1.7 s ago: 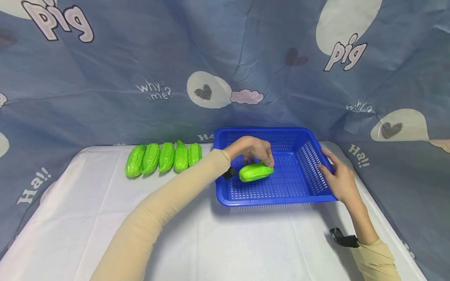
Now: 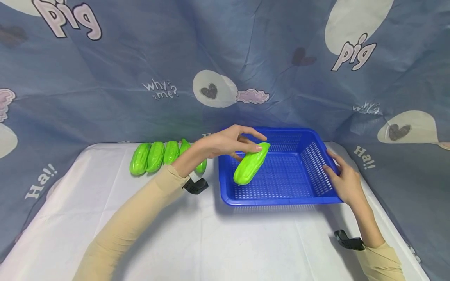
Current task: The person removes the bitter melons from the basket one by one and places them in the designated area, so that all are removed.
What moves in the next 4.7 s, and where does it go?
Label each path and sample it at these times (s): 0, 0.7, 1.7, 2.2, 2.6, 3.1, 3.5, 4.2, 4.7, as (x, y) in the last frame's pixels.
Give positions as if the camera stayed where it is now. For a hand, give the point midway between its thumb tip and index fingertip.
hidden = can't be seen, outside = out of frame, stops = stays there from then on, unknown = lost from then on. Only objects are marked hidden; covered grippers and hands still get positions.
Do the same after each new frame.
green bitter melon: (250, 165) (240, 174) (184, 179) (145, 168) (132, 165) (119, 163) (123, 162) (124, 162) hidden
left hand: (259, 145) (248, 153) (187, 155) (143, 147) unknown

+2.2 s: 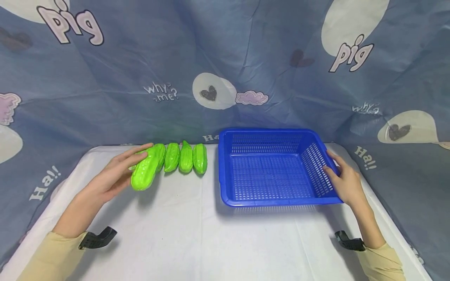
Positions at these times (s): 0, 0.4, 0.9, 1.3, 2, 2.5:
green bitter melon: (146, 169) (134, 167) (121, 164) (125, 164) (126, 163) hidden

